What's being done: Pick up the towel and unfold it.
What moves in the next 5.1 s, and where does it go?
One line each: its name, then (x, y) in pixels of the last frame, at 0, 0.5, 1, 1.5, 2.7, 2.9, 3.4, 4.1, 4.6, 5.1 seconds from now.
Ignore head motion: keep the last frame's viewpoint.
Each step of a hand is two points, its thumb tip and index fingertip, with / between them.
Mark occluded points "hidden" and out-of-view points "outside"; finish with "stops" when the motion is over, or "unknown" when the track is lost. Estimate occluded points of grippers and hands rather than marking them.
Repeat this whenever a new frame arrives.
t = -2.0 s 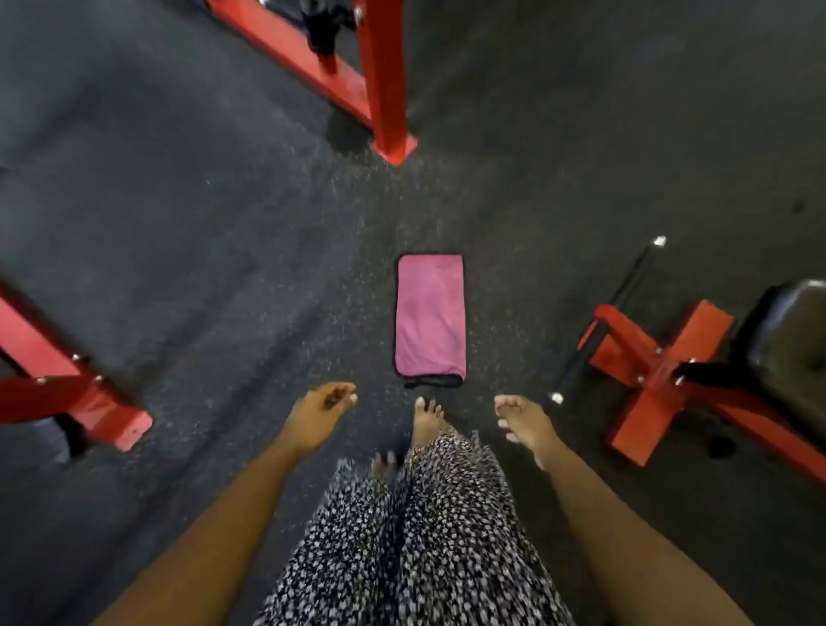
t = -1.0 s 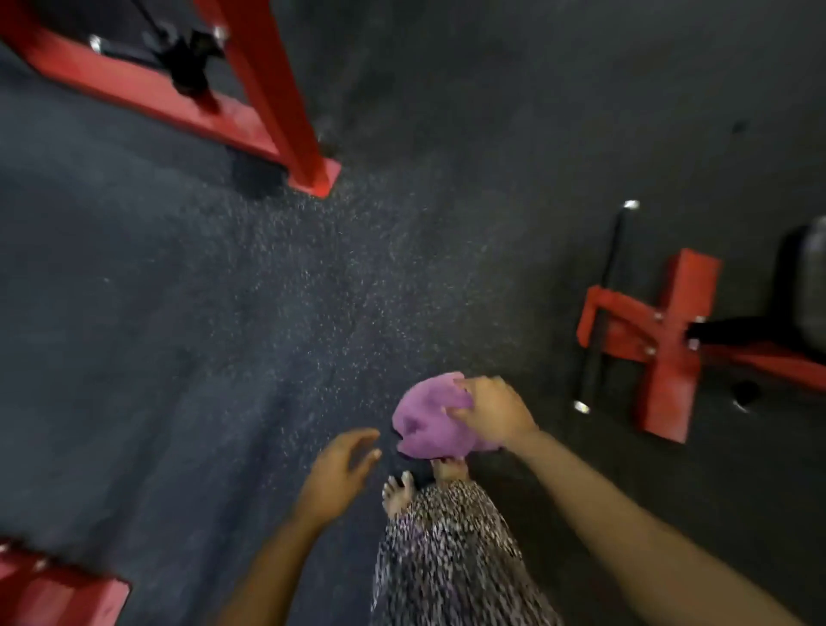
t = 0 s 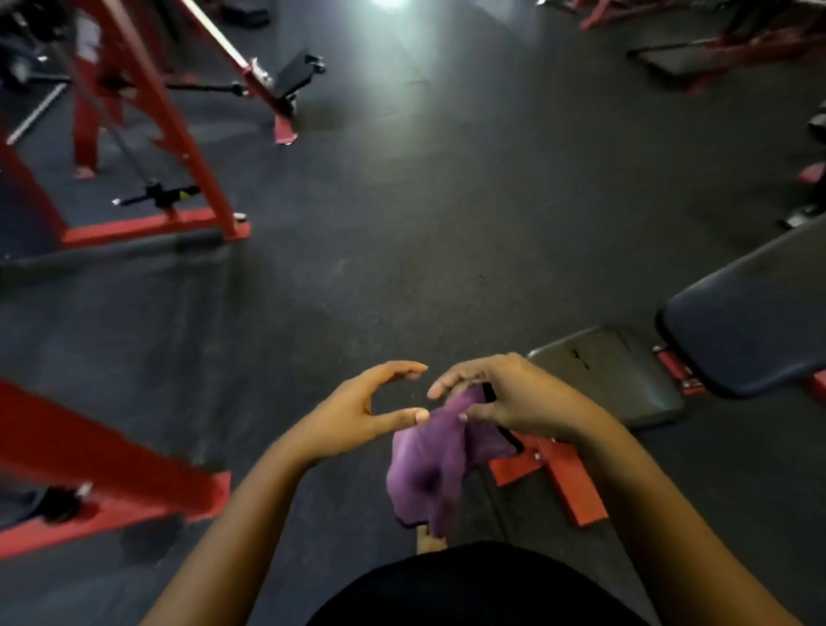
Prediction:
pink towel with black trim: (439, 454) (480, 284) (505, 208) (560, 185) (609, 151) (607, 143) (611, 149) (636, 164) (581, 196) (578, 173)
left hand: (426, 417)/(430, 367) (497, 241)/(506, 233) (541, 165)/(550, 158) (567, 162)/(593, 152) (635, 133)/(661, 139) (642, 121)/(659, 125) (620, 147)/(635, 136) (622, 151)/(641, 161) (580, 179)/(620, 184) (600, 158)/(605, 170)
right hand: (461, 414)/(427, 396) (496, 221)/(511, 205) (538, 192)/(532, 205) (599, 175)/(595, 181) (600, 144)/(631, 159) (601, 141)/(631, 153) (623, 154)/(632, 140) (621, 161)/(620, 187) (575, 193)/(603, 207) (616, 161)/(620, 175)

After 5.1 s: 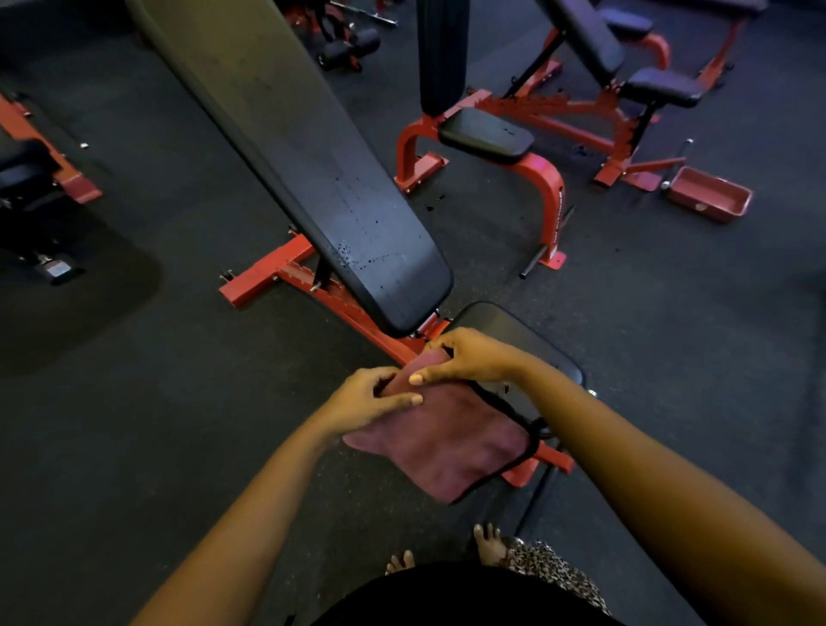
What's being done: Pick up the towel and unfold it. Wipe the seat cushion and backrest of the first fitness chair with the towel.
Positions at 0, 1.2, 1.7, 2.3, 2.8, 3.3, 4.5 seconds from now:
pink towel with black trim: (441, 428) (431, 428) (497, 417) (521, 370) (467, 345) (474, 336) (572, 368)
left hand: (427, 396)/(417, 390) (408, 433)/(395, 368) (506, 432)/(480, 391) (473, 362)/(503, 368) (438, 366)/(443, 365) (446, 368)/(443, 372) (521, 359)/(500, 341)
right hand: (414, 374)/(423, 365) (462, 426)/(491, 392) (509, 415)/(502, 388) (510, 364)/(507, 332) (457, 357)/(445, 324) (464, 348)/(450, 326) (561, 375)/(560, 348)

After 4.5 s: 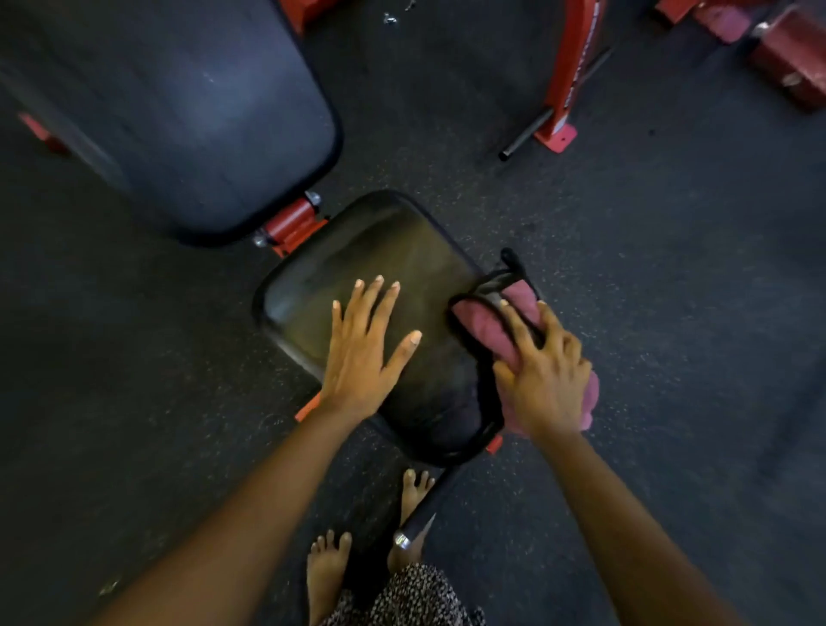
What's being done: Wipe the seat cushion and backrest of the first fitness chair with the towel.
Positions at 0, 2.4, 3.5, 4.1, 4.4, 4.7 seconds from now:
pink towel with black trim: (519, 348) (320, 387) (290, 278) (355, 216) (371, 211) (402, 205)
left hand: (416, 330)/(392, 281) (298, 281)/(292, 243) (208, 300)/(250, 317) (271, 280)/(262, 301) (321, 272)/(273, 263) (414, 321)/(391, 273)
right hand: (496, 359)/(508, 306) (307, 361)/(347, 421) (257, 307)/(241, 258) (336, 224)/(319, 188) (352, 212)/(344, 177) (392, 199)/(395, 166)

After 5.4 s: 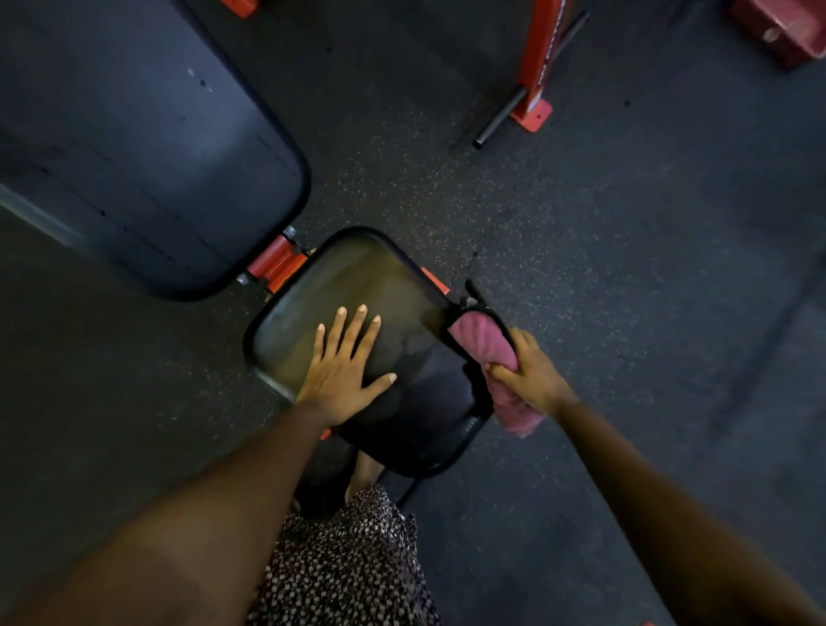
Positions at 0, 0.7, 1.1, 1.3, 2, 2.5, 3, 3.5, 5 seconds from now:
pink towel with black trim: (496, 367) (198, 217) hidden hidden hidden hidden hidden outside outside
left hand: (395, 377)/(373, 318) outside unknown
right hand: (486, 364)/(495, 331) (120, 181)/(151, 63) unknown

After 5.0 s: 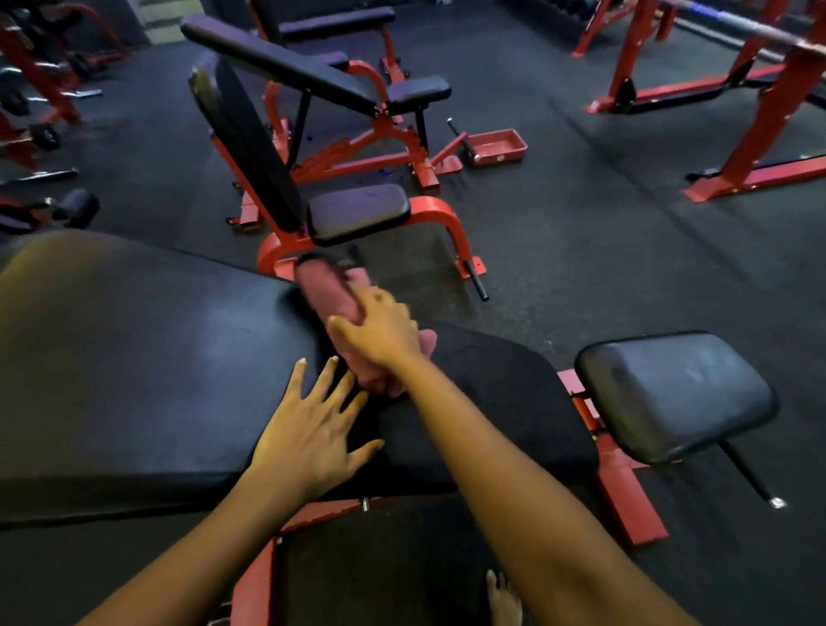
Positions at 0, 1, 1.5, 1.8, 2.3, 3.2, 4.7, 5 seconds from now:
pink towel with black trim: (361, 325) (453, 432) (568, 439) (521, 357) (529, 357) (578, 386) (517, 478) (478, 474)
left hand: (385, 440)/(379, 368) (435, 404)/(420, 356) (519, 400)/(502, 364) (507, 421)/(486, 393) (505, 419)/(488, 386) (560, 410)/(554, 377) (412, 465)/(428, 408) (416, 459)/(427, 409)
right hand: (338, 317)/(358, 271) (428, 429)/(442, 380) (563, 425)/(578, 404) (510, 352)/(522, 322) (526, 353)/(537, 329) (570, 372)/(574, 368) (515, 455)/(543, 475) (473, 459)/(515, 474)

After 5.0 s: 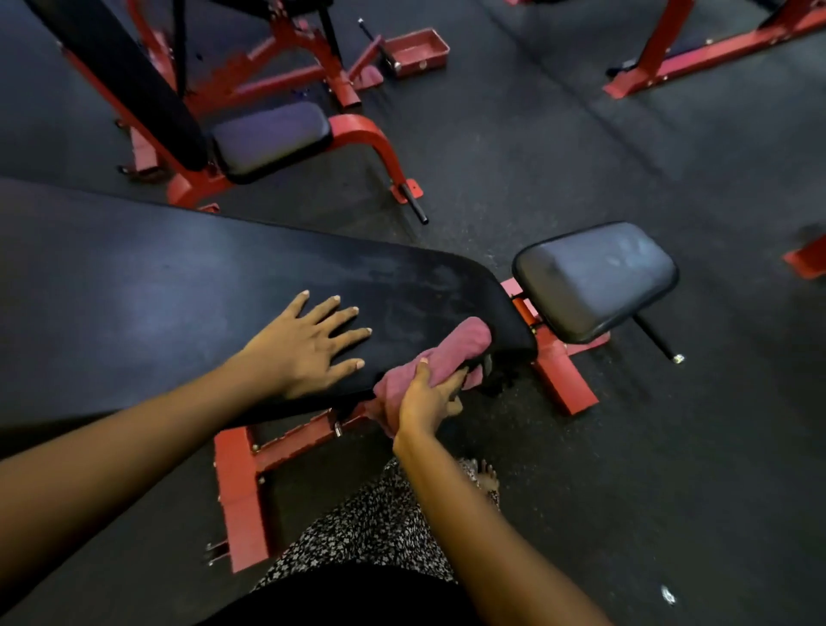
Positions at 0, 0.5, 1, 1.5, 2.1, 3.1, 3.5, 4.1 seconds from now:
pink towel with black trim: (431, 372) (383, 417) (342, 383) (123, 419) outside outside (202, 209) (314, 220)
left hand: (369, 362)/(374, 320) (264, 462)/(233, 430) (66, 485)/(150, 408) outside/(67, 538) outside (131, 233)/(70, 227) (219, 258)/(152, 241) (293, 249)/(254, 227)
right hand: (425, 359)/(465, 366) (375, 435)/(377, 372) (361, 408)/(315, 419) (149, 493)/(90, 496) outside outside (194, 208)/(184, 203) (286, 209)/(280, 194)

